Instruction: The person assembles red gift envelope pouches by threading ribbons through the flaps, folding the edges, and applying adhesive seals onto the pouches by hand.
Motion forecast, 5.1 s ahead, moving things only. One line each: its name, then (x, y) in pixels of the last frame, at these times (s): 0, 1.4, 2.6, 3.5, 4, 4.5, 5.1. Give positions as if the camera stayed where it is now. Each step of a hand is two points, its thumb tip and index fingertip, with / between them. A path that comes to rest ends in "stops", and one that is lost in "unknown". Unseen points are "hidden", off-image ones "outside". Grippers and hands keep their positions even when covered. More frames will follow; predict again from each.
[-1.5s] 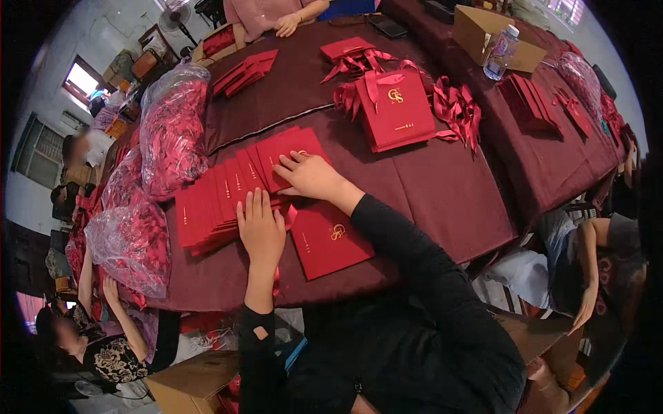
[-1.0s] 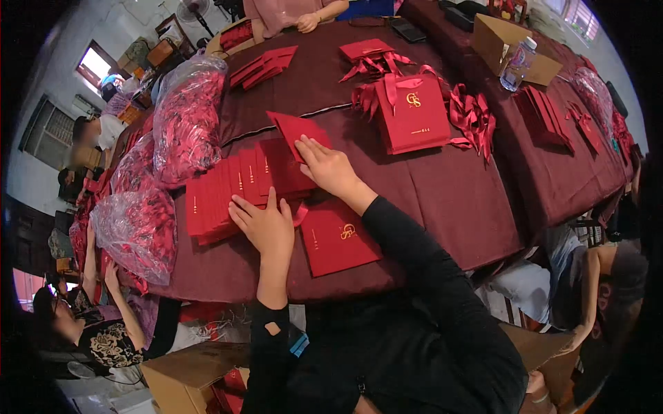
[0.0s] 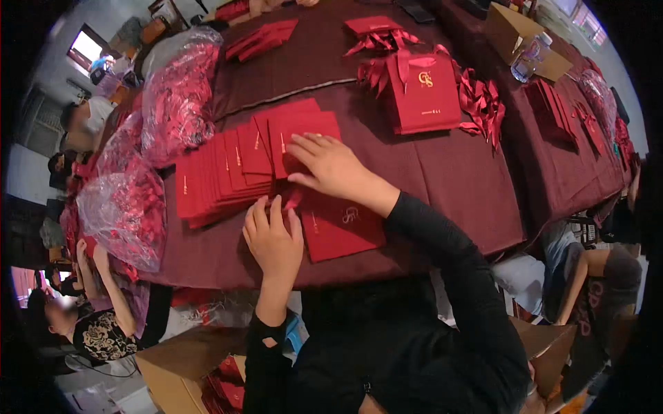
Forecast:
red gift pouch with gold logo: (343, 226) (343, 226) (356, 250) (339, 265) stops
red gift pouch with gold logo: (306, 142) (324, 144) stops
red satin ribbon: (293, 201) (413, 317) (397, 234) (337, 241) stops
left hand: (286, 211)/(273, 195) (333, 320)/(335, 309) (351, 242)/(326, 214) (323, 241)/(331, 239) (323, 242)/(331, 237) (318, 244)/(330, 237) (319, 239)/(325, 236)
right hand: (292, 178)/(292, 143) (528, 309)/(521, 303) (394, 216)/(389, 218) (335, 244)/(342, 241) (336, 242)/(341, 240) (330, 245)/(335, 242) (342, 244)/(348, 242)

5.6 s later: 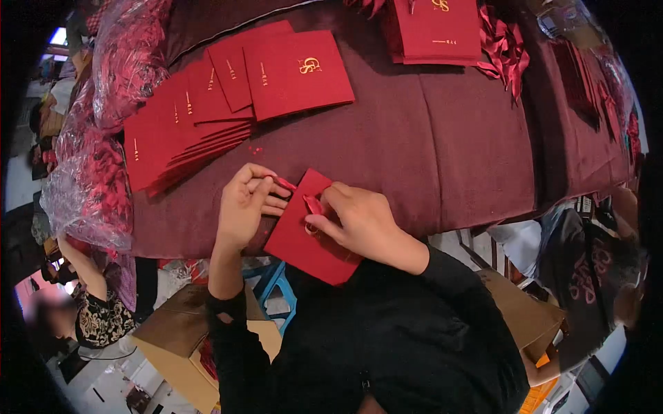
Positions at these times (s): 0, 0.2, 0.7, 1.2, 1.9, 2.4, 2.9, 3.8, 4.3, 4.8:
red gift pouch with gold logo: (314, 232) (316, 230) (315, 231) (316, 229) (315, 227) (324, 223) (339, 196) (335, 191) stops
red satin ribbon: (310, 203) (308, 201) (294, 187) (293, 183) (289, 174) (285, 169) (337, 172) stops
small round white seal: hidden hidden hidden hidden hidden hidden hidden outside outside (241, 5)
left hand: (266, 177)/(270, 175) (264, 172)/(269, 171) (257, 163)/(262, 161) (239, 233)/(238, 242) (268, 160)/(261, 164) (306, 248)/(271, 227) (307, 196)/(283, 180) (277, 189)/(271, 188) (271, 189)/(272, 187) (276, 191)/(273, 187)
right hand: (317, 213)/(331, 207) (317, 216)/(331, 210) (316, 217)/(331, 211) (313, 217)/(325, 210) (314, 213)/(324, 206) (313, 213)/(324, 208) (317, 173)/(336, 156) outside outside (240, 6)/(241, 2)

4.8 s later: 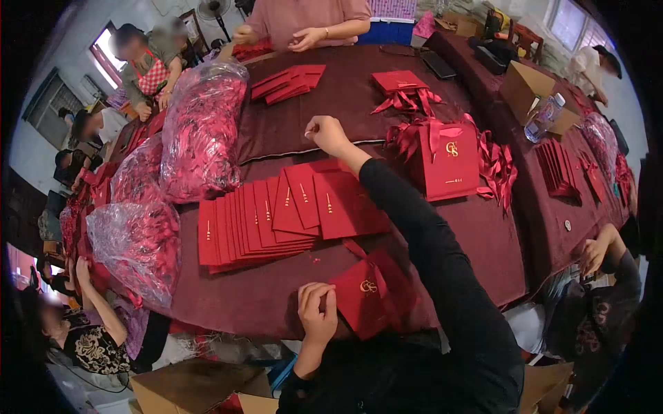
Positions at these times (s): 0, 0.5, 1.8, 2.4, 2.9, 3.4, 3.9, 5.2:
small round white seal: (309, 134) (304, 165) (335, 244) (362, 243) (362, 245) (368, 255) (380, 264) (316, 296)
small round white seal: hidden hidden (96, 278) (104, 286) (106, 289) (110, 294) hidden hidden
left hand: (332, 291)/(331, 287) (309, 280)/(301, 267) (91, 287)/(90, 288) (98, 289)/(99, 291) (100, 294)/(100, 296) (104, 299)/(105, 299) (106, 308)/(108, 307) (313, 303)/(306, 296)
right hand: (308, 134)/(309, 131) (303, 165)/(305, 161) (336, 241)/(333, 240) (356, 237)/(362, 231) (355, 240)/(360, 234) (363, 252)/(368, 244) (378, 259)/(382, 252) (315, 297)/(315, 291)

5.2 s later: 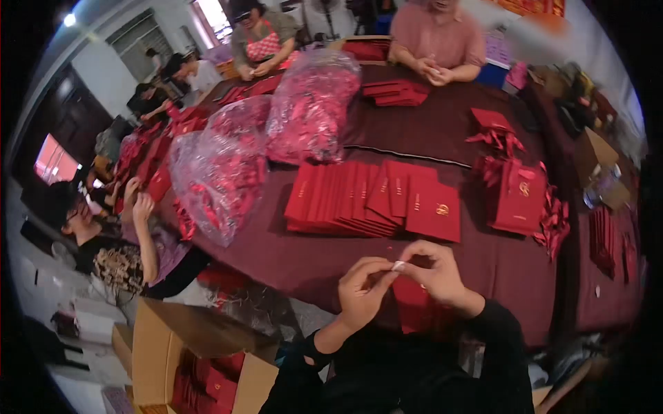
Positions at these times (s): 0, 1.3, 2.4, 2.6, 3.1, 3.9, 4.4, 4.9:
small round white seal: (398, 266) (448, 326) (441, 374) (539, 303) (567, 259) (561, 255) stops
left hand: (392, 272)/(389, 264) (272, 328)/(287, 320) (368, 351)/(373, 343) (382, 346)/(386, 339) (403, 326)/(406, 317) (396, 323)/(401, 315) (388, 323)/(397, 313) (388, 329)/(394, 316)
right hand: (398, 266)/(399, 261) (463, 340)/(468, 329) (447, 383)/(440, 369) (531, 313)/(535, 301) (564, 261)/(568, 257) (559, 259)/(560, 258) (564, 267)/(566, 261) (559, 263)/(562, 253)

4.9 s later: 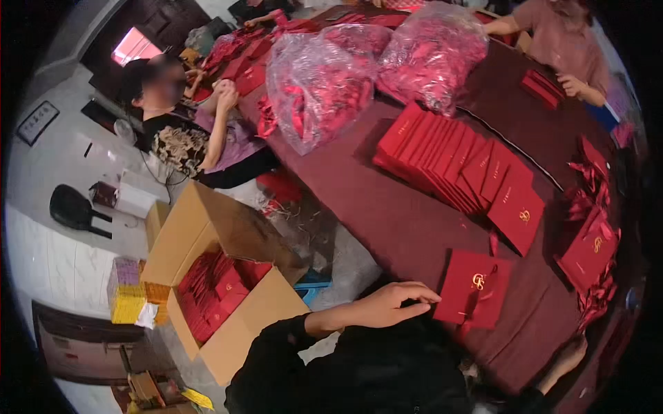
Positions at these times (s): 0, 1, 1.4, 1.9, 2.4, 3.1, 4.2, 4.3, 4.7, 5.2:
red gift pouch with gold logo: (473, 289) (472, 289) (470, 292) (462, 302) stops
red satin ribbon: (482, 293) (482, 293) (480, 298) (506, 314) (480, 287) (475, 286) (473, 286) stops
left hand: (426, 308)/(438, 299) (458, 296)/(466, 269) (461, 286)/(464, 255) (452, 288)/(456, 266) (444, 282)/(453, 271) (444, 277)/(450, 272) (444, 279)/(443, 275) (442, 279)/(442, 275) (440, 278)/(440, 276) (441, 283)/(443, 280)
right hand: (579, 341)/(586, 332) (488, 352)/(491, 331) (463, 346)/(463, 334) (544, 350)/(538, 342) (459, 295)/(463, 292) (446, 295)/(453, 299) (448, 296)/(449, 300) (445, 296)/(448, 301) stops

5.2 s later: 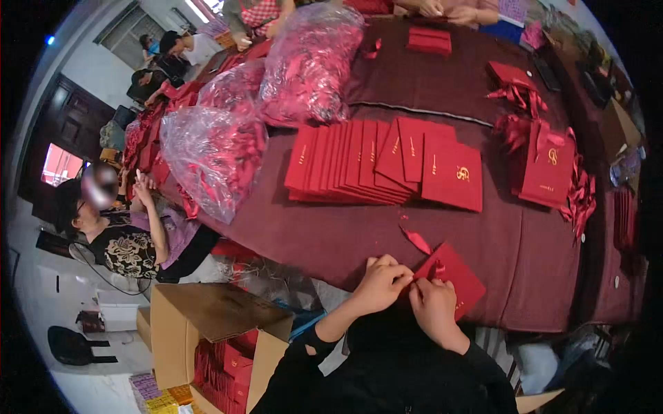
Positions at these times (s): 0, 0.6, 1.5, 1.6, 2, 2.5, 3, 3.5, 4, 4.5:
red gift pouch with gold logo: (445, 283) (441, 287) (437, 286) (437, 285) (436, 283) (416, 267) (424, 280) stops
red satin ribbon: (436, 267) (437, 270) (435, 264) (435, 263) (430, 274) (420, 257) (412, 263) (413, 260) stops
left hand: (407, 279)/(408, 275) (403, 287)/(411, 281) (397, 278)/(402, 274) (395, 277)/(401, 273) (385, 266)/(388, 265) (353, 245)/(355, 242) (343, 247)/(344, 243) (389, 239)/(393, 231) (382, 216)/(383, 214) (405, 276)/(402, 265)
right hand: (414, 287)/(419, 292) (412, 293)/(420, 295) (420, 303)/(424, 283) (420, 302)/(423, 283) (426, 310)/(431, 297) (417, 302)/(429, 276) (412, 321)/(435, 279) (422, 281)/(428, 270) (422, 283)/(422, 265) (426, 275)/(424, 260)

